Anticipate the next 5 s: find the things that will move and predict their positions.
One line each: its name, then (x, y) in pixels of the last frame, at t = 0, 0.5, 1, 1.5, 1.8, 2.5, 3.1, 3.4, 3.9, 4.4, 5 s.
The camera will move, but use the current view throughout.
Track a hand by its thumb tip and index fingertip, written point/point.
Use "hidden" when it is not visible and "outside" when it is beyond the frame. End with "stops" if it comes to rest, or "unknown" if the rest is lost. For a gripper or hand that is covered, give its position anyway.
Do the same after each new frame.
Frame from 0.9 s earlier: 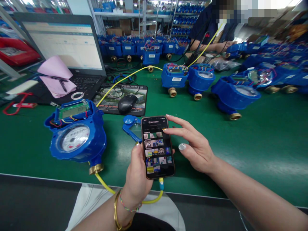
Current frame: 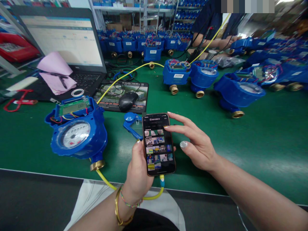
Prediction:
black smartphone: (159, 144) (156, 142) (153, 142) (148, 141) stops
left hand: (142, 138)/(159, 134) (139, 137)/(154, 132) (135, 137)/(151, 129) (132, 138)/(151, 132) (132, 138)/(150, 132) (133, 138)/(151, 133) (133, 137)/(151, 133) (132, 139)/(149, 133) (133, 140)/(149, 134) (133, 139)/(149, 135) (132, 142)/(146, 140)
right hand: (179, 143)/(165, 130) (174, 165)/(159, 149) (175, 177)/(157, 155) (177, 163)/(160, 142) (177, 161)/(161, 142) (178, 161)/(164, 147) stops

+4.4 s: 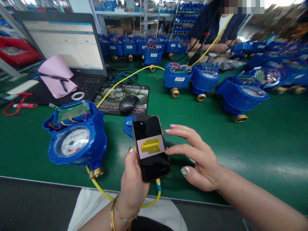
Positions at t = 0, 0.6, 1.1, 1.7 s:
right hand: (180, 169)/(167, 155) (180, 170)/(167, 155) (181, 169)/(167, 156) (183, 152)/(171, 144)

